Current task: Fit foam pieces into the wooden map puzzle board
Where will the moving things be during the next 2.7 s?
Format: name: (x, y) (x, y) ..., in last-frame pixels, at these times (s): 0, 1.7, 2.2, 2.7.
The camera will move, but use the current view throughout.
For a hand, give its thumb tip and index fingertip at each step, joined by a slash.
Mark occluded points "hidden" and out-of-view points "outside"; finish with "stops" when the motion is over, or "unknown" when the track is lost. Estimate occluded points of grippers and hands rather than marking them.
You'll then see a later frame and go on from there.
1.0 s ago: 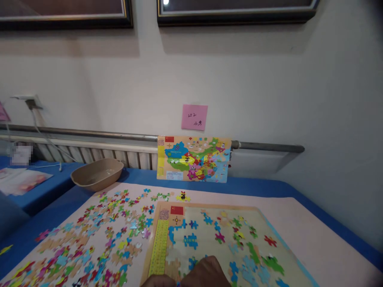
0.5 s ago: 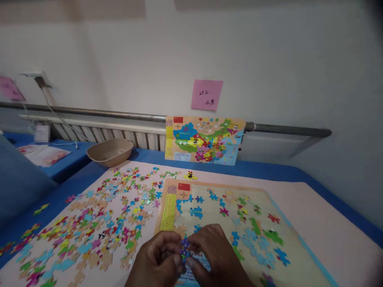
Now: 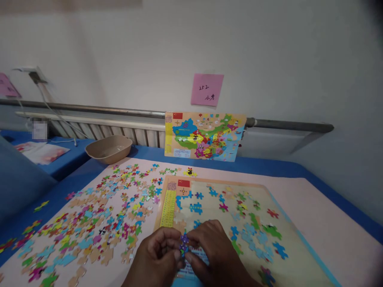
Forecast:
left hand: (185, 249)/(181, 239) (180, 242)/(177, 241) (182, 242)/(178, 241) (178, 234)/(175, 236)
right hand: (191, 247)/(188, 245) (193, 238)/(189, 242) (191, 239)/(188, 244) (189, 245)/(190, 256)

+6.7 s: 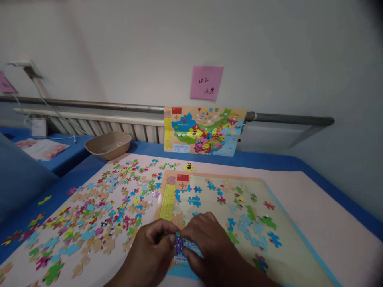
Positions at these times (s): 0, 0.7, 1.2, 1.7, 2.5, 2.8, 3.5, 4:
purple and blue puzzle piece: (178, 243) (198, 189) (196, 188) (195, 188) stops
left hand: (179, 233)/(179, 235) (178, 194)/(181, 200) (184, 196)/(187, 198) (186, 199)/(187, 201) (185, 199)/(189, 200) (187, 199)/(190, 200) (187, 200)/(187, 201) (189, 198)/(191, 199)
right hand: (189, 244)/(183, 243) (200, 191)/(199, 187) (198, 190)/(197, 187) (200, 191)/(197, 186) (202, 194)/(191, 190) (199, 193)/(191, 191) (197, 195)/(192, 195) (202, 190)/(193, 191)

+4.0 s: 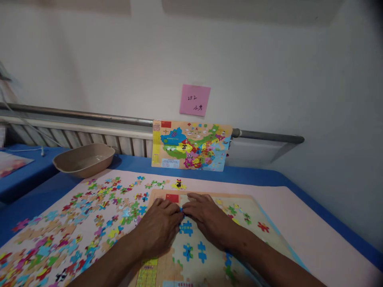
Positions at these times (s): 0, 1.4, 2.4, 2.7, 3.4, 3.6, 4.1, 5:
blue foam puzzle piece: hidden (202, 205) (199, 202) (198, 202) (194, 202) (191, 202) (185, 205) (184, 206)
right hand: (193, 214)/(182, 216) (204, 201)/(204, 205) (203, 199)/(202, 201) (203, 202)/(202, 203) (202, 202)/(198, 201) (199, 200)/(194, 200) (190, 201)/(187, 202) (188, 203)/(186, 204)

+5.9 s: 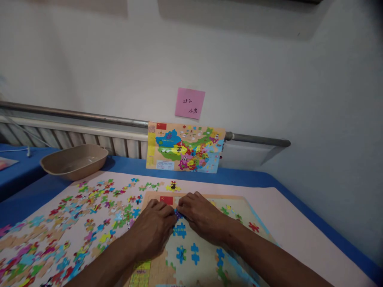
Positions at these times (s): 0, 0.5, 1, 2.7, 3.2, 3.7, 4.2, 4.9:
blue foam puzzle piece: hidden hidden hidden (198, 213) (197, 212) (195, 211) (191, 208) (183, 208)
left hand: (172, 227)/(173, 229) (172, 227)/(173, 228) (172, 224)/(174, 228) (160, 192)/(162, 200) (164, 214)/(167, 220) (171, 225)/(175, 229) (173, 231)/(175, 235) (174, 232)/(174, 236)
right hand: (187, 217)/(181, 217) (187, 213)/(181, 214) (185, 220)/(180, 221) (202, 216)/(201, 213) (206, 213)/(201, 211) (203, 214)/(198, 209) (200, 210)/(193, 205) (191, 208)/(186, 206)

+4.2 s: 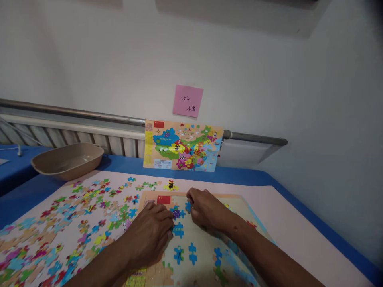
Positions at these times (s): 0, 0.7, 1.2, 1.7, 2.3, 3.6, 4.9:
blue foam puzzle piece: (189, 207) (181, 207) stops
right hand: (197, 209)/(191, 204) (189, 208)/(183, 206) (196, 223)/(178, 212) (183, 218)/(178, 215) (182, 217)/(180, 216) (192, 214)/(181, 215) (185, 209)/(183, 210)

